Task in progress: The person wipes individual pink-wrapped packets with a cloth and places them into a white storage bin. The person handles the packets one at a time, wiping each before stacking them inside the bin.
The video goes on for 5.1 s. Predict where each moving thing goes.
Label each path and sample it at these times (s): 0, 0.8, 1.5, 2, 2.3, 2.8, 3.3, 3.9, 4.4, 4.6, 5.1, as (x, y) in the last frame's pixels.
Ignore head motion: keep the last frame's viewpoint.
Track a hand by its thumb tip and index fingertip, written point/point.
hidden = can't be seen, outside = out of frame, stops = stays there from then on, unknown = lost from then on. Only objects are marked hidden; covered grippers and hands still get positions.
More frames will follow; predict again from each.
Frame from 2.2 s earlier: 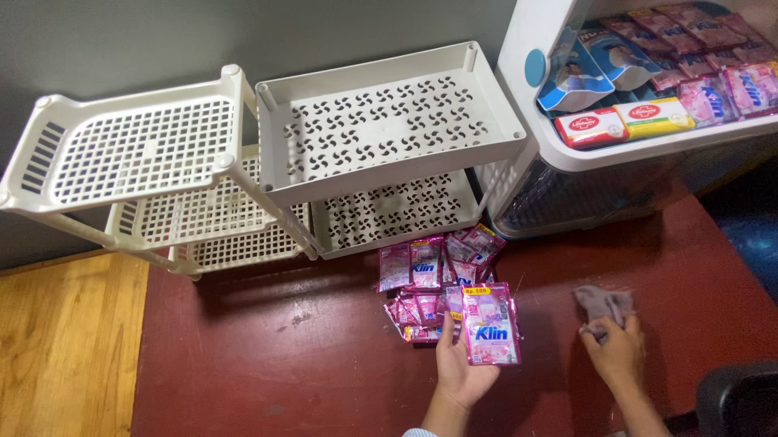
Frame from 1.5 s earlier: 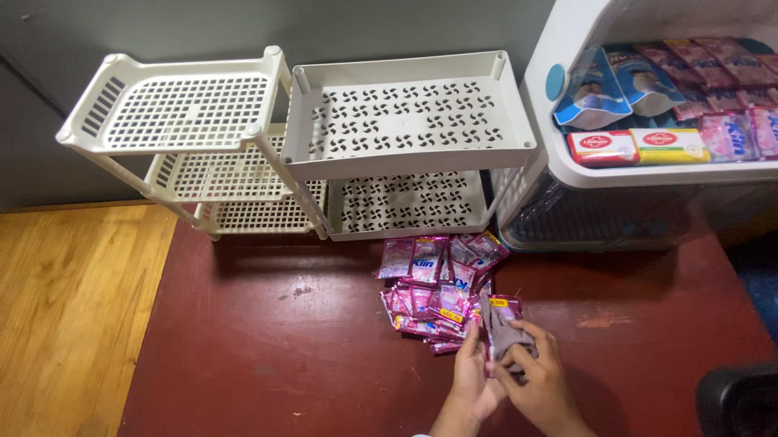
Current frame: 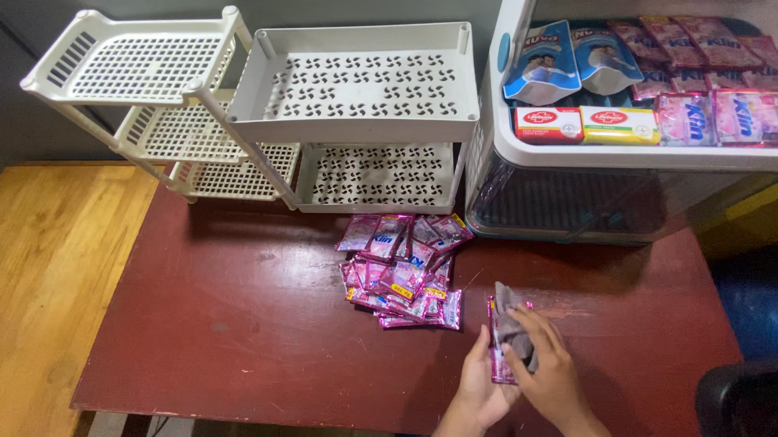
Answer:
pink Klin detergent packet: (506, 342) (509, 336) (502, 310) (509, 330) (499, 309) (509, 318) (516, 337) (516, 333) (511, 324) (501, 324) (506, 320)
grey cloth: (513, 323) (516, 317) (498, 328) (514, 311) (501, 331) (506, 322) (520, 308) (517, 312) (517, 315) (509, 325) (517, 334)
left hand: (481, 328)/(518, 325) (485, 322)/(522, 319) (478, 305)/(513, 301) (487, 317)/(521, 311) (471, 304)/(509, 303) (483, 316)/(515, 311) (496, 321)/(527, 316) (490, 317)/(525, 314) (487, 314)/(524, 311) (477, 318)/(515, 317) (461, 316)/(506, 303)
right hand: (508, 355)/(515, 316) (503, 337)/(514, 308) (494, 351)/(497, 321) (512, 328)/(511, 303) (500, 362)/(498, 332) (500, 346)/(502, 317) (514, 330)/(517, 302) (513, 339)/(514, 310) (513, 344)/(516, 315) (502, 350)/(504, 322) (502, 354)/(516, 320)

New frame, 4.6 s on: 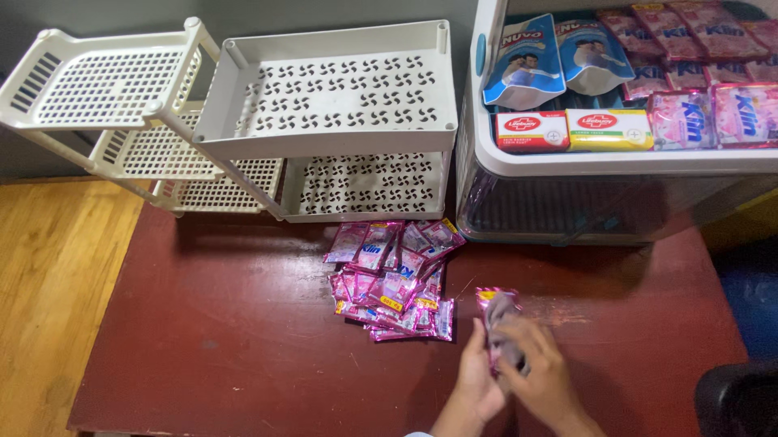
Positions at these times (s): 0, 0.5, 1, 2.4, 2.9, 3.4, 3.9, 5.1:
pink Klin detergent packet: (498, 328) (502, 326) (487, 320) (510, 346) (510, 356) (498, 347) (497, 348) (493, 337)
grey cloth: (504, 331) (515, 343) (541, 346) (552, 346) (517, 327) (490, 353) (501, 349) (507, 358)
left hand: (473, 323)/(513, 320) (455, 322)/(503, 306) (439, 316)/(495, 302) (472, 313)/(516, 303) (490, 321)/(539, 323) (467, 321)/(504, 310) (469, 316)/(514, 314) (464, 311)/(494, 299)
right hand: (498, 357)/(499, 328) (498, 362)/(511, 326) (512, 348)/(519, 322) (561, 360)/(555, 331) (518, 366)/(517, 342) (494, 394)/(490, 356) (498, 378)/(498, 344) (497, 384)/(495, 351)

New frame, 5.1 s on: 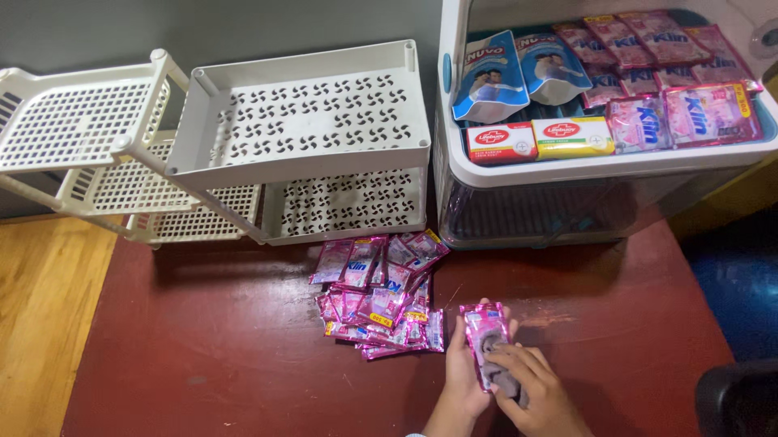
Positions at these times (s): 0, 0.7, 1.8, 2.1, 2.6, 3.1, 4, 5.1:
pink Klin detergent packet: (487, 345) (507, 361) (482, 338) (488, 337) (530, 320) (745, 186) (692, 116) (733, 118)
grey cloth: (501, 367) (519, 337) (490, 362) (530, 320) (539, 345) stops
clear curved bin lid: (608, 10) (608, 10) (608, 10) (608, 10) (608, 10) (608, 10) (608, 10) outside
left hand: (457, 320)/(486, 306) (479, 324)/(517, 333) (451, 315)/(481, 305) (452, 310)/(482, 294) (512, 292)/(511, 262) (544, 220)/(546, 171) (518, 219)/(522, 157) (521, 222)/(524, 160)
right hand: (495, 392)/(490, 358) (511, 360)/(513, 330) (486, 385)/(478, 357) (525, 345)/(528, 306) (533, 339)/(544, 304) (764, 197)/(774, 173) (696, 78)/(712, 64) (733, 53)/outside

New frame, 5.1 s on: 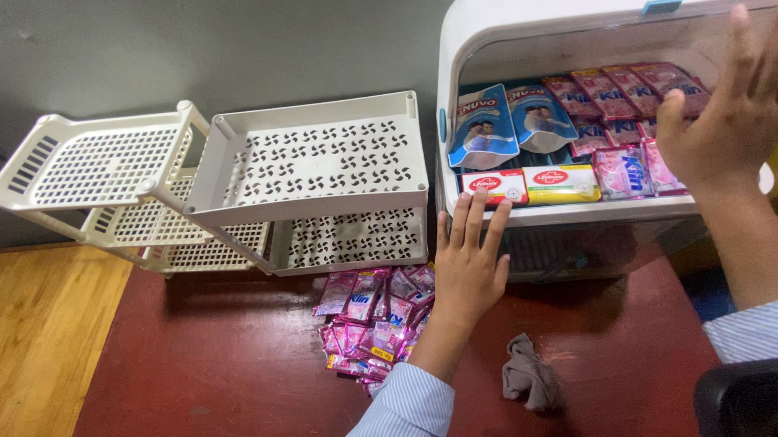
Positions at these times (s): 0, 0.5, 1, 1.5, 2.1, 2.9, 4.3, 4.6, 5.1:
clear curved bin lid: (614, 46) (616, 49) (625, 98) stops
clear plastic bin door: (525, 252) (525, 252) (525, 252) (525, 252) (516, 282) (387, 271) (385, 261) stops
clear plastic bin door: (626, 245) (626, 245) (626, 245) (635, 247) (701, 283) hidden (720, 260) stops
bunch of pink packets: hidden hidden hidden hidden hidden (324, 309) (326, 297) (310, 319) (361, 404)
left hand: (507, 259)/(505, 202) (507, 261)/(509, 205) (498, 308)/(474, 278) (501, 308)/(489, 270) (588, 298)/(581, 262) (362, 281)/(344, 265) (333, 309)/(339, 293) (312, 331)/(312, 311) (347, 396)/(339, 373)
right hand: (693, 107)/(743, 41) (697, 129)/(745, 71) (619, 236)/(668, 198) (604, 247)/(646, 221) (691, 298)/(730, 291) unknown

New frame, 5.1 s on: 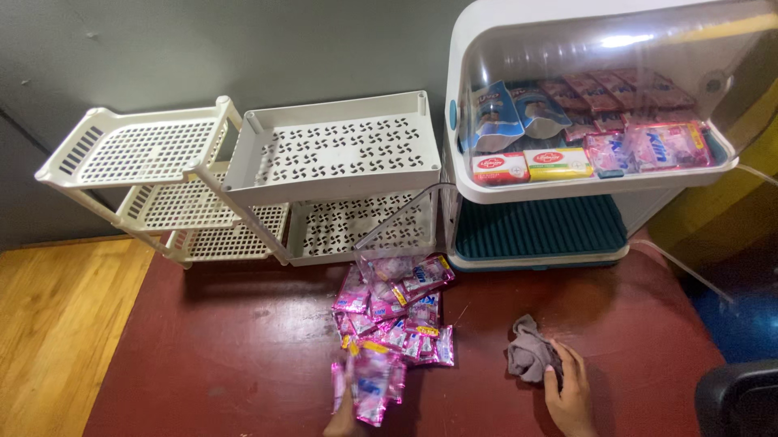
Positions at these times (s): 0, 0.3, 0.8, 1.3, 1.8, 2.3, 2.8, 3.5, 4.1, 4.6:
grey cloth: (531, 351) (533, 349) (526, 348) (520, 345) (490, 367) (437, 332) (483, 352) (532, 335) (510, 342) (515, 329)
bunch of pink packets: (371, 380) (425, 331) (426, 330) (431, 321) stops
pink Klin detergent packet: hidden hidden (393, 305) (387, 318) (397, 341) (462, 372) (488, 356) (512, 361) (518, 358) (518, 351)
left hand: (356, 376)/(349, 352) (397, 346)/(395, 326) (399, 349)/(407, 316) (375, 345)/(372, 323) (378, 328)/(409, 324) (442, 354)/(475, 358) (467, 351)/(502, 353) (489, 360)/(519, 353) (494, 362)/(524, 362) (491, 355)/(524, 352)
right hand: (551, 369)/(557, 343) (551, 366)/(554, 343) (549, 368)/(551, 348) (539, 369)/(553, 343) (512, 363)/(525, 344) (456, 360)/(459, 331) (486, 382)/(489, 351) (523, 378)/(533, 346) (523, 388)/(532, 355) (524, 372)/(536, 346)

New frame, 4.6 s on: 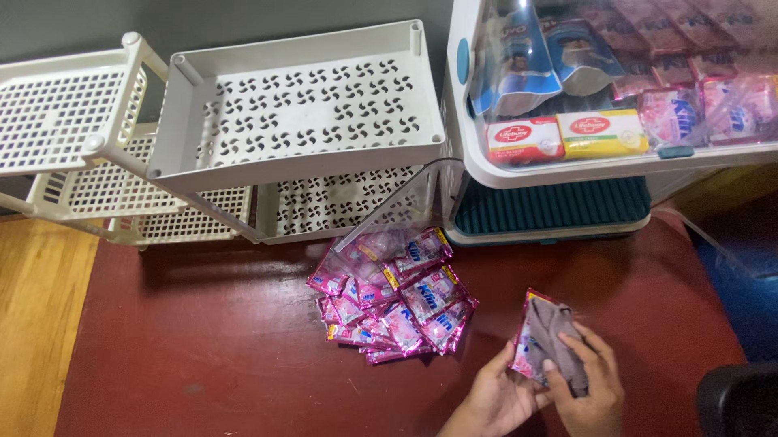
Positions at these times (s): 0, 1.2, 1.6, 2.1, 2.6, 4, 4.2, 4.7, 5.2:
grey cloth: (558, 344) (528, 369) (546, 358) (560, 325) (560, 324) (561, 341) (530, 357) (556, 345) (581, 346)
pink Klin detergent packet: (539, 337) (529, 319) (545, 320) (542, 322) (534, 327) (545, 332) (526, 322) (544, 329) (555, 341)
left hand: (508, 341)/(546, 338) (502, 336)/(540, 333) (511, 334)/(547, 334) (508, 332)/(545, 331) (503, 332)/(539, 324) (511, 340)/(547, 333) (501, 333)/(539, 329) (516, 339)/(546, 328) (526, 344)/(559, 337)
right hand: (547, 363)/(563, 335) (523, 377)/(536, 357) (537, 369)/(540, 339) (540, 340)/(548, 310) (545, 333)/(551, 305) (540, 348)/(547, 326) (523, 365)/(529, 342) (541, 356)/(544, 331) (559, 350)/(562, 329)

